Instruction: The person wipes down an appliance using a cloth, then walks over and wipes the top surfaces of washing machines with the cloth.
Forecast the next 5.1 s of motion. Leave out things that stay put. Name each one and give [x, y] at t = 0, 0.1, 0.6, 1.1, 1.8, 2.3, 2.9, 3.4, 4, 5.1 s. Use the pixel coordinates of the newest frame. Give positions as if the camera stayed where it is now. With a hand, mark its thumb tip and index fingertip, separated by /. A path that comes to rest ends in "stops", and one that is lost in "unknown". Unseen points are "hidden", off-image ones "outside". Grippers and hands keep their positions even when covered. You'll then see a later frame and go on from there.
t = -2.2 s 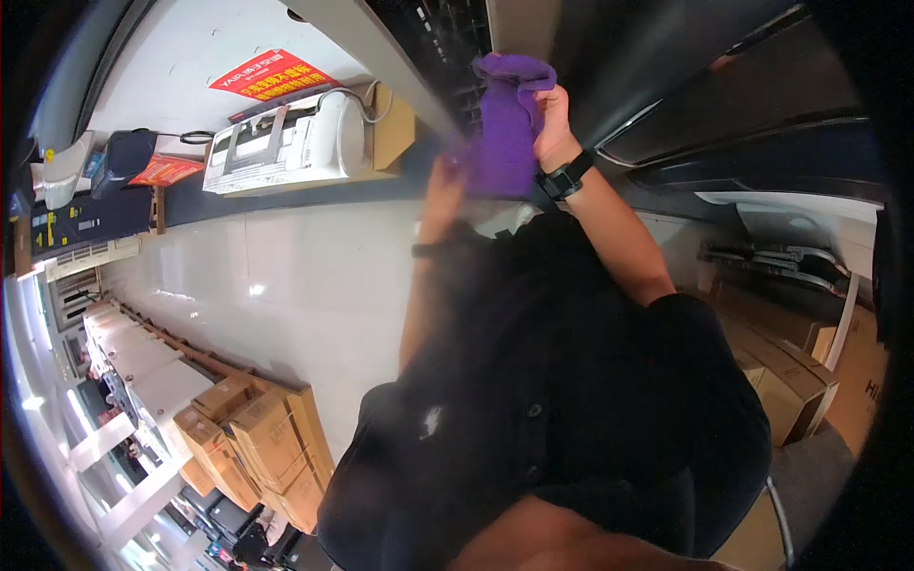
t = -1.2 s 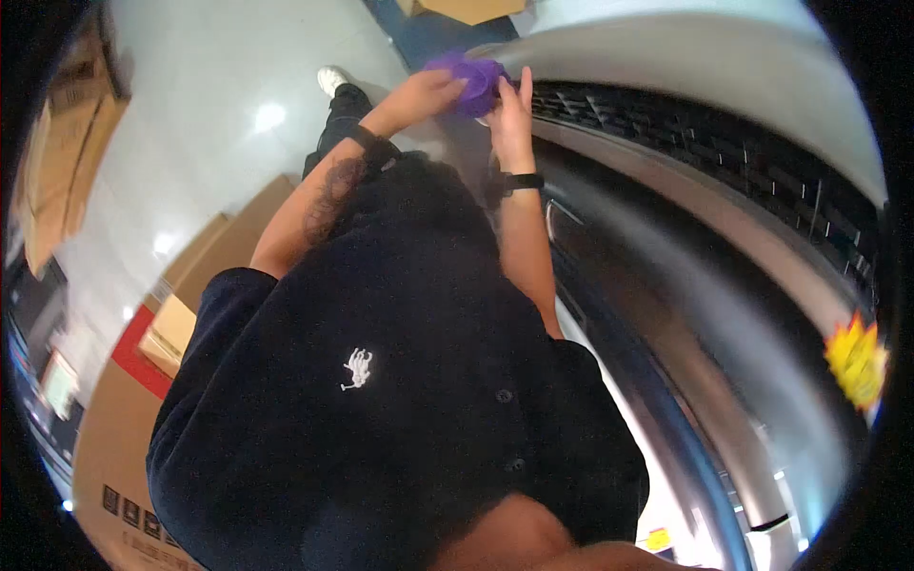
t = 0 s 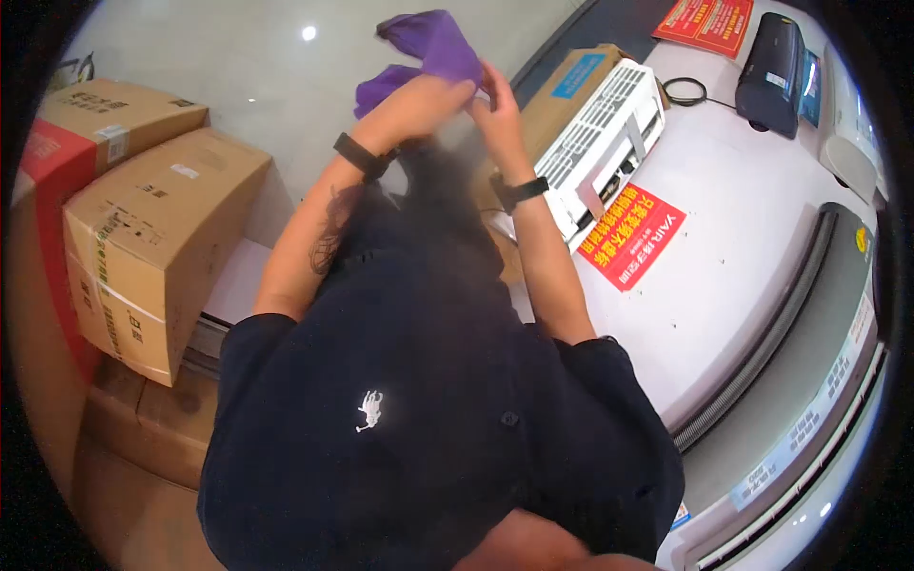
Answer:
purple cloth: [433, 51] [439, 36] outside hidden hidden hidden hidden hidden hidden hidden
left hand: [470, 91]/[452, 106] [488, 55]/[469, 72] outside unknown
right hand: [464, 95]/[476, 63] [473, 57]/[488, 31] outside outside unknown

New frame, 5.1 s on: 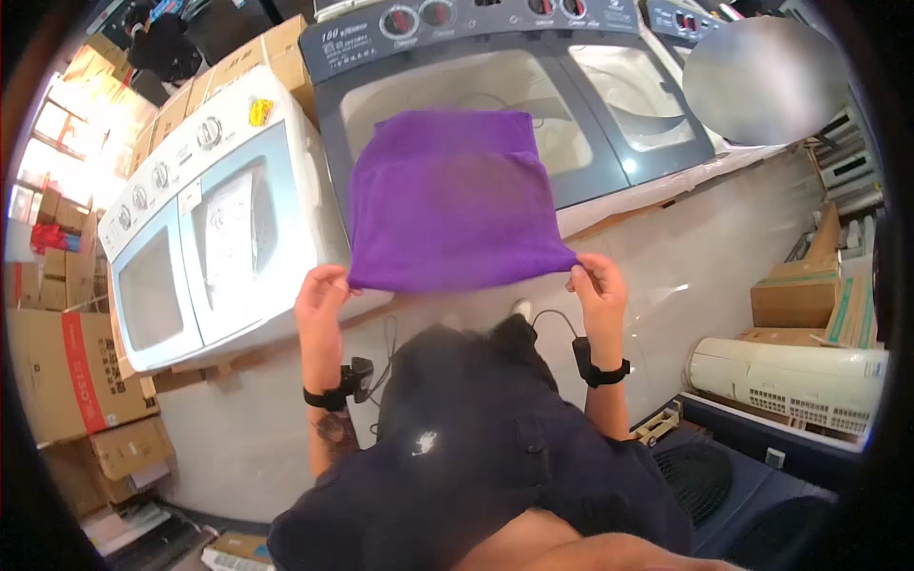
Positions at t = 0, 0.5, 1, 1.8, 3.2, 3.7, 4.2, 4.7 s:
purple cloth: [454, 204] [460, 178] [439, 160] [561, 159] [662, 118] [665, 114] [703, 105] [738, 121]
left hand: [339, 280]/[339, 267] [321, 210]/[315, 195] [431, 200]/[421, 166] [552, 191]/[543, 158] [683, 148]/[673, 122] [681, 139]/[666, 110] [712, 131]/[701, 110] [741, 136]/[733, 116]
right hand: [575, 266]/[577, 255] [570, 141]/[569, 123] [451, 192]/[451, 152] [576, 169]/[584, 147] [687, 141]/[684, 123] [684, 130]/[686, 107] [730, 114]/[729, 107] [754, 130]/[755, 126]

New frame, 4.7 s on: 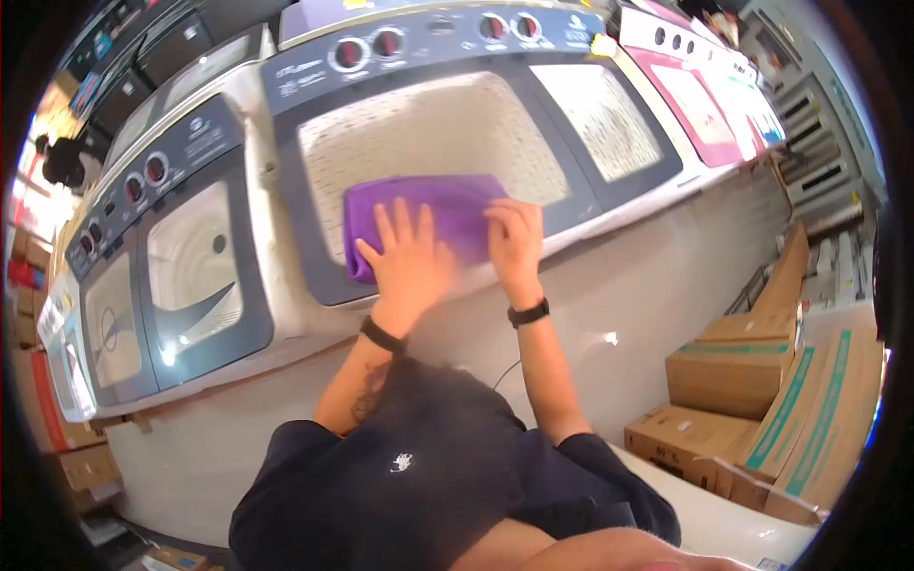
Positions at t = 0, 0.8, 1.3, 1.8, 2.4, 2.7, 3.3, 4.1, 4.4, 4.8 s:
purple cloth: [428, 218] [612, 159] [683, 141] [712, 148] [739, 145] [750, 143] [764, 134] [774, 138] [771, 133] [779, 131]
left hand: [438, 247]/[421, 209] [631, 194]/[619, 163] [690, 168]/[685, 145] [719, 172]/[712, 151] [739, 162]/[739, 145] [753, 156]/[752, 144] [765, 150]/[762, 138] [773, 147]/[773, 136] [773, 143]/[772, 133] [779, 138]/[777, 130]
right hand: [494, 218]/[490, 211] [645, 186]/[651, 175] [711, 157]/[711, 149] [727, 163]/[729, 157] [746, 161]/[748, 153] [758, 163]/[760, 154] [770, 145]/[770, 139] [778, 151]/[778, 146] [777, 149]/[777, 144] [784, 140]/[785, 136]

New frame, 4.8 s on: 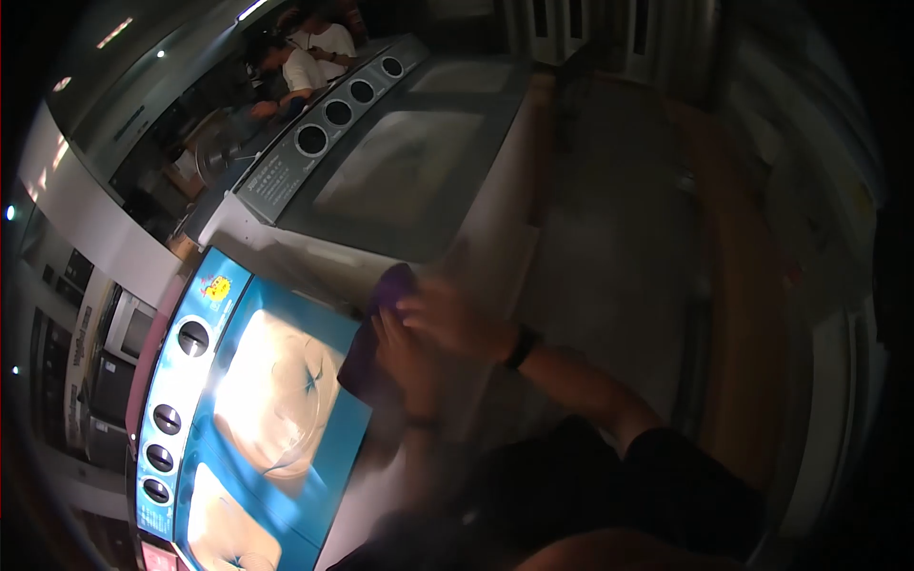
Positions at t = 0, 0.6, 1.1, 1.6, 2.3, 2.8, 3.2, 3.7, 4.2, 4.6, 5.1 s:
purple cloth: [374, 335] [447, 191] [494, 111] [514, 78] [515, 83] [495, 116] [492, 125] [493, 125] [496, 116] stops
left hand: [420, 321]/[386, 306] [480, 187]/[448, 178] [513, 111]/[492, 101] [535, 75]/[517, 65] [534, 74]/[518, 66] [522, 109]/[502, 98] [520, 120]/[497, 108] [517, 111]/[498, 102] [513, 106]/[496, 101] [516, 98]/[500, 93] [518, 100]/[502, 94]
right hand: [424, 328]/[407, 320] [486, 177]/[480, 171] [517, 103]/[515, 100] [521, 59]/[515, 58] [523, 66]/[512, 59] [508, 98]/[493, 93] [507, 104]/[492, 99] [506, 106]/[489, 97] [547, 13]/outside outside outside

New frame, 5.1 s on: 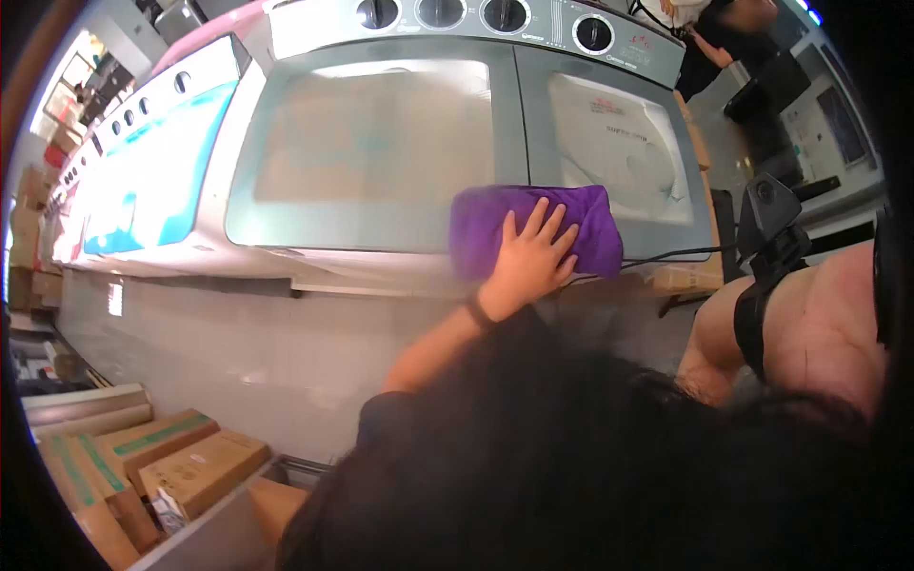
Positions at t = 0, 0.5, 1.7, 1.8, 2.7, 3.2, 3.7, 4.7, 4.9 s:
purple cloth: [533, 228] [522, 228] [485, 228] [488, 228] [453, 235] [458, 238] [443, 238] [482, 234] [478, 235]
left hand: [569, 256]/[574, 225] [567, 259]/[568, 228] [477, 231]/[477, 208] [477, 230]/[478, 208] [437, 234]/[437, 215] [435, 235]/[437, 217] [415, 239]/[414, 220] [436, 236]/[441, 213] [427, 237]/[427, 214]

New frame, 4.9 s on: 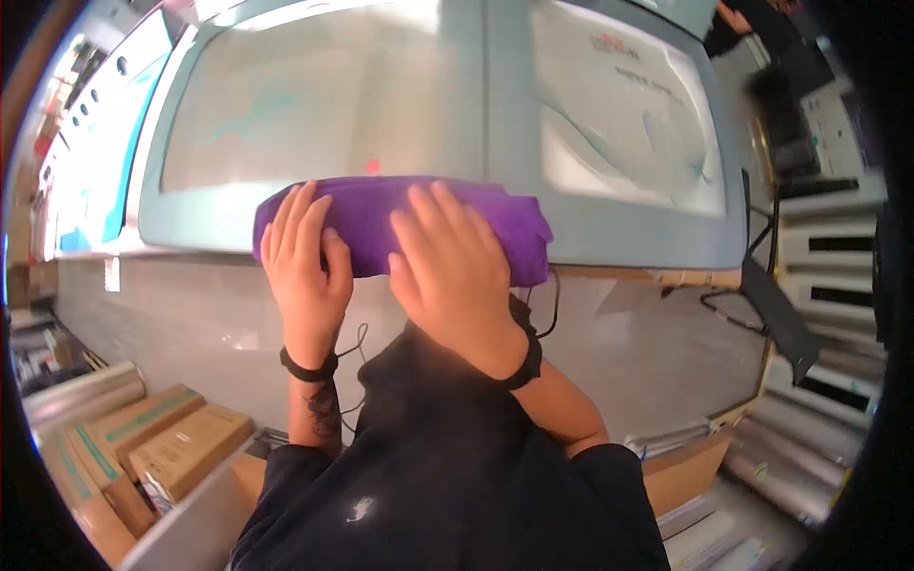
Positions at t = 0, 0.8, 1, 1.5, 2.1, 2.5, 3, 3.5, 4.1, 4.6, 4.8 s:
purple cloth: [400, 227] [625, 248] [635, 250] [705, 243] [708, 230] [702, 178] [677, 97] [638, 51] [619, 43] [618, 43] [630, 30]
left hand: [328, 231]/[326, 198] [568, 283]/[581, 233] [592, 271]/[592, 215] [679, 290]/[683, 235] [682, 244]/[689, 213] [672, 182]/[675, 153] [640, 95]/[628, 73] [602, 50]/[588, 35] [805, 181]/[805, 156] [789, 180]/[812, 148] [691, 37]/[703, 32]
right hand: [404, 258]/[404, 217] [646, 280]/[652, 252] [646, 282]/[648, 253] [720, 266]/[720, 238] [725, 252]/[723, 226] [722, 181]/[710, 147] [690, 93]/[677, 60] [654, 34]/[651, 23] [639, 15]/[637, 8] [637, 17]/[640, 14] [627, 16]/[631, 15]

